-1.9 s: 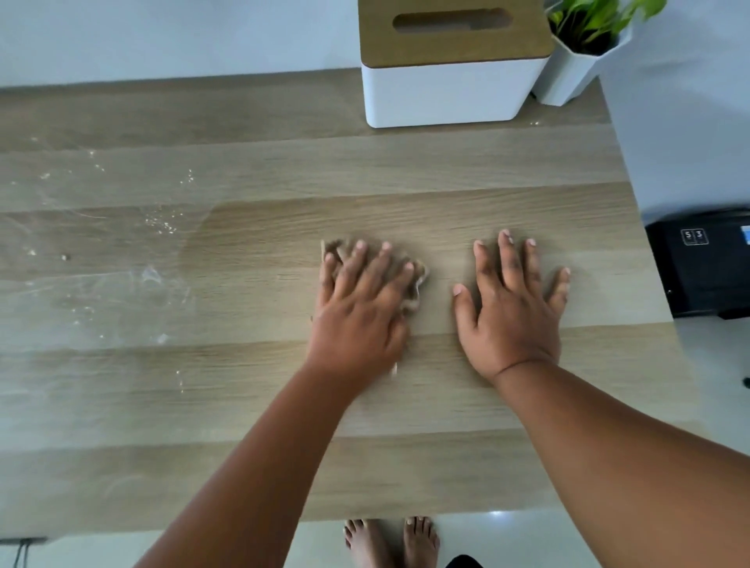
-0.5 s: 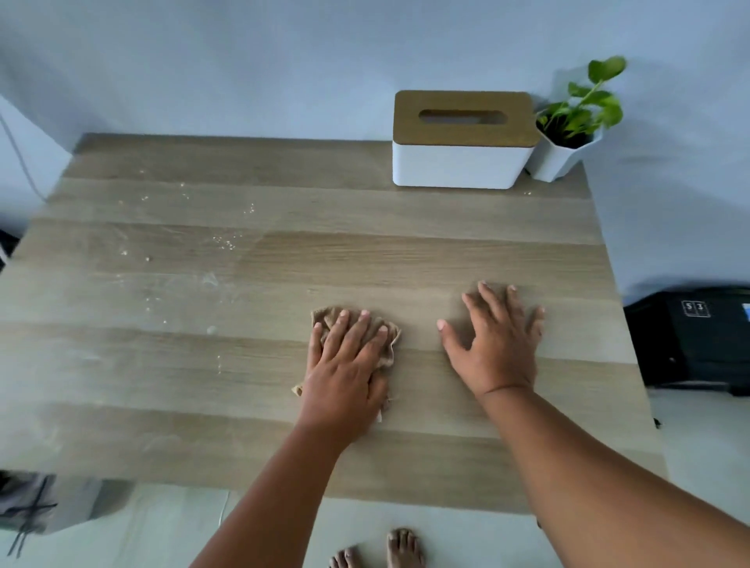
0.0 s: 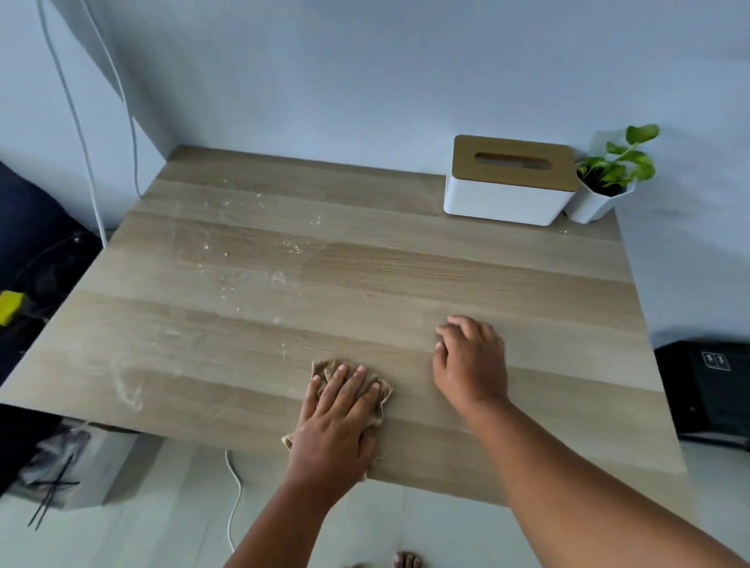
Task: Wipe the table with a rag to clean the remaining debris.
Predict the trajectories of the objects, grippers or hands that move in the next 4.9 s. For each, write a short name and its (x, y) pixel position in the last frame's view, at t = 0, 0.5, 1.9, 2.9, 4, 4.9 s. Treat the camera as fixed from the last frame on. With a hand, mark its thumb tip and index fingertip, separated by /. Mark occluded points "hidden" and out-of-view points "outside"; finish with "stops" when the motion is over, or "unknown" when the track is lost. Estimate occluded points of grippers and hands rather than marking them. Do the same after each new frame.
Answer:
beige cleaning rag: (345, 410) (245, 400) (310, 376) (266, 311) (317, 229) (359, 235)
left hand: (367, 431)/(375, 389) (268, 410)/(271, 370) (328, 400)/(338, 358) (286, 317)/(288, 291) (343, 227)/(338, 211) (381, 243)/(386, 223)
right hand: (444, 351)/(442, 338) (394, 337)/(419, 311) stops

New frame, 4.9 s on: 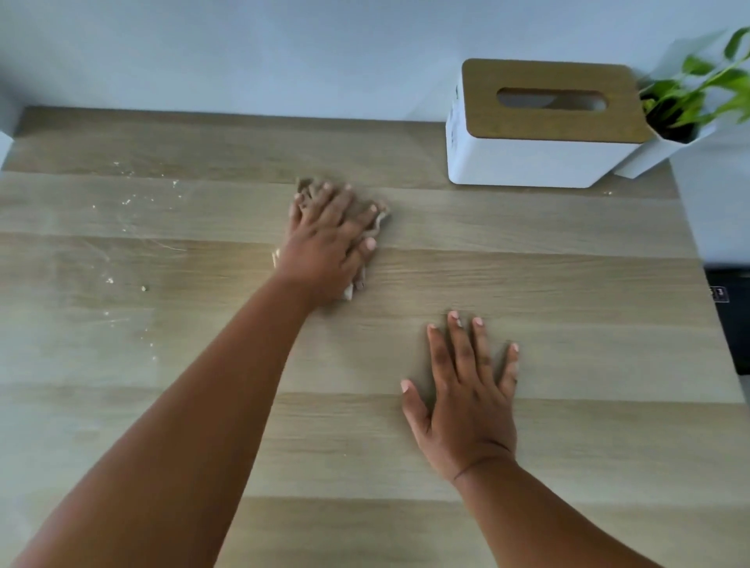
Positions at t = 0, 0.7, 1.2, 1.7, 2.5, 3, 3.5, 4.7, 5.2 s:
beige cleaning rag: (334, 232) (333, 174) (245, 219) (325, 301) (325, 329) (295, 456) (161, 554) outside (2, 489)
left hand: (368, 242)/(369, 209) (365, 178)/(364, 149) (276, 222)/(271, 188) (356, 320)/(360, 283) (360, 341)/(355, 300) (332, 463)/(326, 413) (199, 560)/(195, 506) (24, 477)/outside (39, 483)/(34, 435)
right hand: (411, 382)/(438, 329) (410, 382)/(437, 330) (410, 380)/(438, 328) (409, 380)/(436, 326) (417, 381)/(438, 327) (410, 389)/(423, 342) (329, 419)/(326, 386) (230, 379)/(268, 321) (232, 378)/(266, 319)

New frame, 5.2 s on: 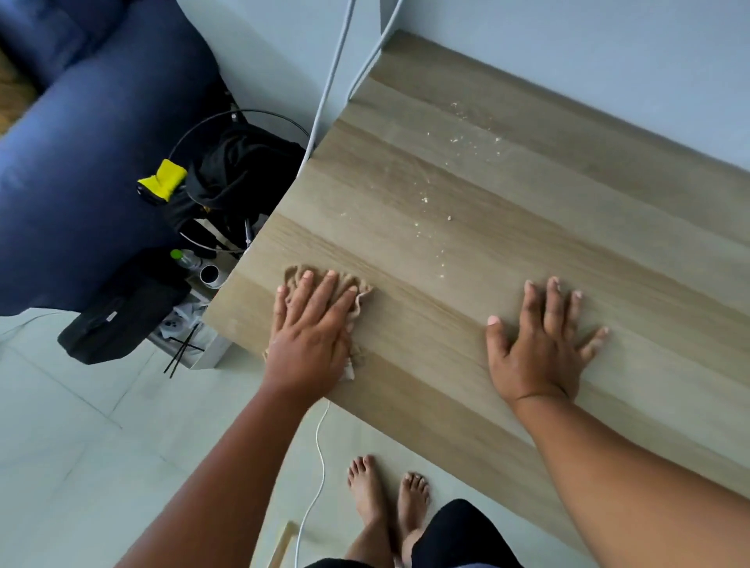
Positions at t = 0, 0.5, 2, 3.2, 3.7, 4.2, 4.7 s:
beige cleaning rag: (321, 316) (399, 273) (385, 255) (340, 322) (293, 268) (422, 388) (315, 247)
left hand: (344, 325)/(347, 289) (429, 288)/(435, 250) (411, 271)/(420, 234) (361, 341)/(370, 305) (329, 265)/(319, 232) (446, 418)/(458, 393) (350, 247)/(339, 219)
right hand: (498, 321)/(534, 287) (498, 321)/(534, 287) (510, 330)/(537, 289) (512, 328)/(538, 287) (511, 327)/(537, 287) (514, 327)/(538, 286) (508, 323)/(538, 286)

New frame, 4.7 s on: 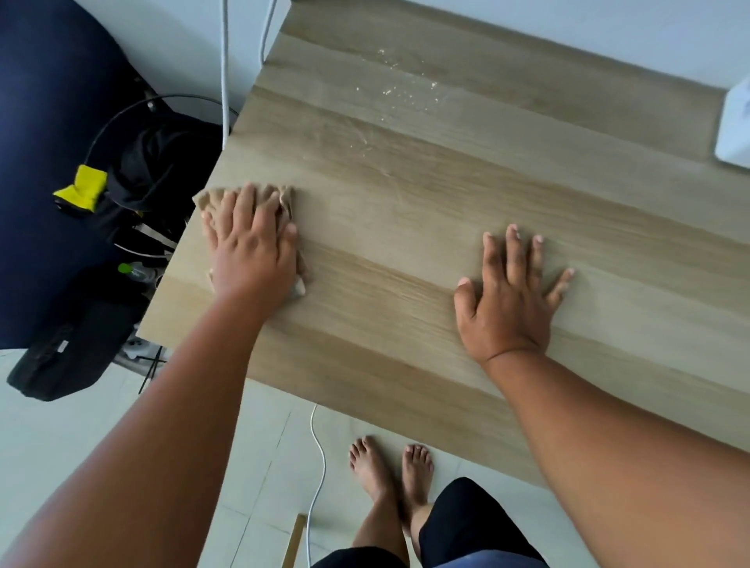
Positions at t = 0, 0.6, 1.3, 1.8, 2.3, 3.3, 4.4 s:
beige cleaning rag: (250, 234) (343, 249) (392, 238) (296, 122) (298, 185) (338, 153) (368, 215)
left hand: (288, 227)/(272, 199) (363, 267)/(375, 231) (414, 257)/(423, 223) (333, 121)/(321, 91) (325, 201)/(326, 166) (367, 163)/(368, 125) (406, 223)/(390, 180)
right hand: (469, 281)/(495, 237) (467, 283)/(496, 240) (469, 282)/(496, 239) (465, 281)/(496, 237) (460, 283)/(490, 237) (460, 282)/(491, 236) (495, 236)/(504, 206)

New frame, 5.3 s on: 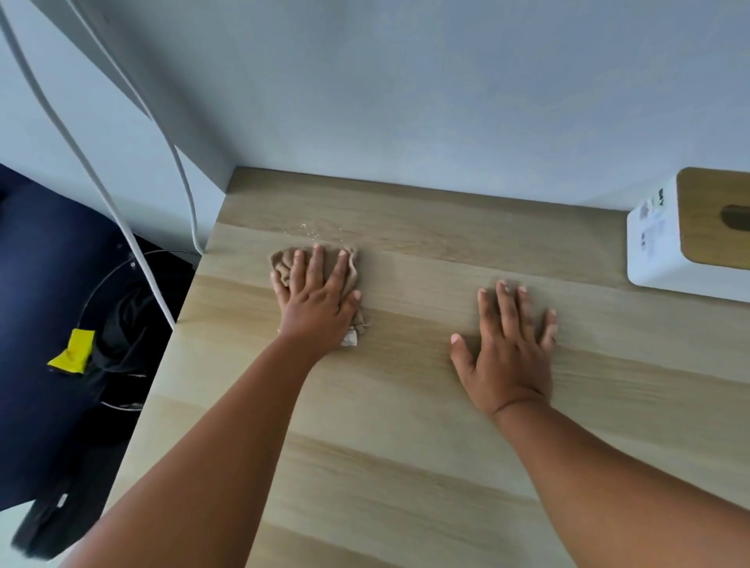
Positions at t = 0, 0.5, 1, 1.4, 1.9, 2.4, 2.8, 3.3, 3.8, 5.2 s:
beige cleaning rag: (316, 288) (342, 325) (385, 288) (329, 281) (379, 286) (374, 230) (394, 291) (264, 257) (279, 284) (318, 230)
left hand: (354, 287)/(341, 250) (375, 337)/(368, 294) (413, 305)/(417, 267) (352, 287)/(351, 257) (393, 304)/(407, 273) (402, 238)/(400, 206) (409, 309)/(422, 275) (290, 260)/(277, 232) (297, 296)/(303, 262) (336, 249)/(336, 213)

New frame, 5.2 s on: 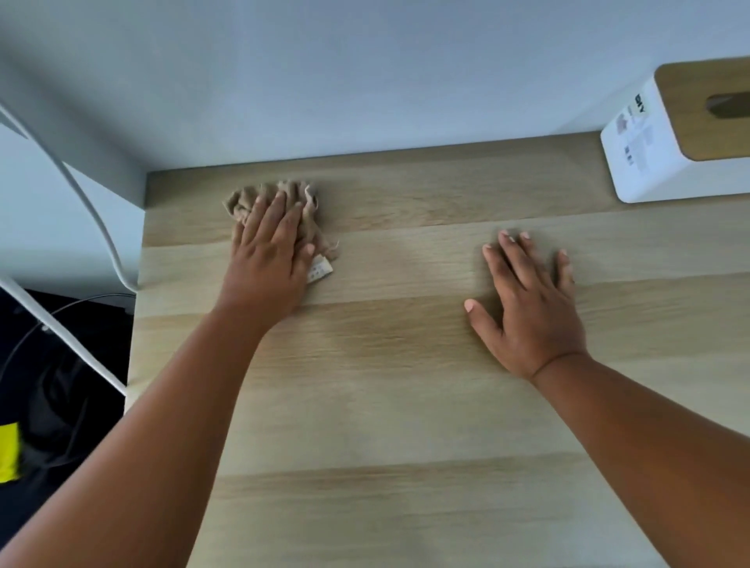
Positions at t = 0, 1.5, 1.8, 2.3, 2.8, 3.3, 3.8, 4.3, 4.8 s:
beige cleaning rag: (277, 227) (402, 210) (419, 243) (423, 282) (423, 282) (426, 279) (481, 183) (523, 209) (475, 324)
left hand: (305, 244)/(293, 201) (440, 229)/(428, 183) (460, 267)/(444, 217) (427, 363)/(386, 312) (404, 371)/(358, 322) stops
right hand: (473, 298)/(495, 244) (471, 298)/(493, 244) (488, 298)/(502, 242) (496, 306)/(490, 262) (463, 305)/(485, 259) (413, 308)/(410, 261) (442, 201)/(459, 165) (485, 233)/(501, 191) (441, 354)/(446, 297)

